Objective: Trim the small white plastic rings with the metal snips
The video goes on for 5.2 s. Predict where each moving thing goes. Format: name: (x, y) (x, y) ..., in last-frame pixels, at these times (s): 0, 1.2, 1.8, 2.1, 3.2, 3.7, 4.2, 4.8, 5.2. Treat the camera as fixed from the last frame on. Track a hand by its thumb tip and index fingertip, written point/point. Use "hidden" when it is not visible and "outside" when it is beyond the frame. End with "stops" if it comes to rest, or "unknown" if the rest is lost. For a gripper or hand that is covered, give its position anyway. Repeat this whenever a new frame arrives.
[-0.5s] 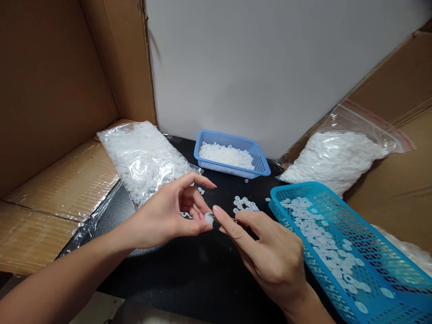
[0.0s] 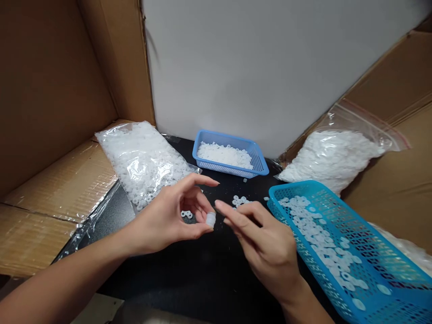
metal snips: hidden (244, 220) (239, 222) (243, 223) (260, 231) (249, 216) (325, 197) (248, 220) (250, 213)
small stack of white plastic rings: (211, 219) (216, 216) (215, 222) (216, 217) (222, 218) (222, 214) (221, 215) (224, 218) (230, 219)
left hand: (214, 231)/(219, 190) (220, 228)/(213, 209) (224, 233)/(211, 216) (219, 225)/(218, 210) (223, 232)/(226, 207) (225, 222)/(224, 196) (223, 222)/(218, 196) (222, 212)/(219, 194) (218, 206)/(230, 199)
right hand: (234, 216)/(216, 201) (238, 222)/(224, 206) (241, 225)/(216, 209) (251, 204)/(236, 182) (234, 219)/(233, 224) (218, 217)/(223, 220) (304, 187)/(301, 195) (219, 217)/(223, 217) (225, 215)/(225, 214)

